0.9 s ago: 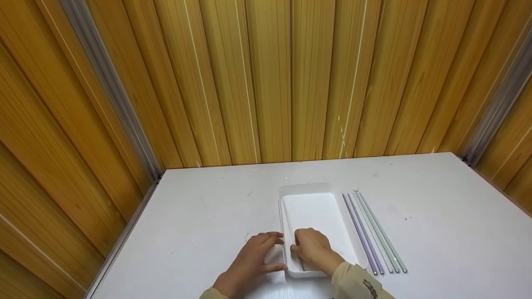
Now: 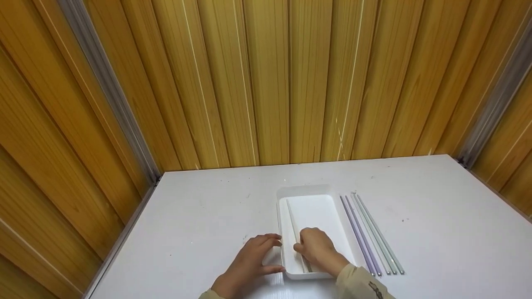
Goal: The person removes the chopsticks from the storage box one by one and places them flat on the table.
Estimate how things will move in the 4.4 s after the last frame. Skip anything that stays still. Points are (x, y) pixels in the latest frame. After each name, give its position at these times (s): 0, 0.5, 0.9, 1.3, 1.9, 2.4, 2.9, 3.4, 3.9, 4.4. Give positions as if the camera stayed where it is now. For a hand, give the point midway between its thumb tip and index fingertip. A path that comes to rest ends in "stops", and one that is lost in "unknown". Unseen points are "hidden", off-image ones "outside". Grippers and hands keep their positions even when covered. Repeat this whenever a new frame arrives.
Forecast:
pair of white chopsticks: (298, 235) (305, 234) (312, 233) (317, 233) (327, 231) (334, 231) (341, 229) (349, 229) (356, 229) (363, 230)
right hand: (304, 250) (312, 248) (320, 247) (326, 245) (336, 243) (342, 241) (348, 238) (356, 238) (363, 238) (371, 240)

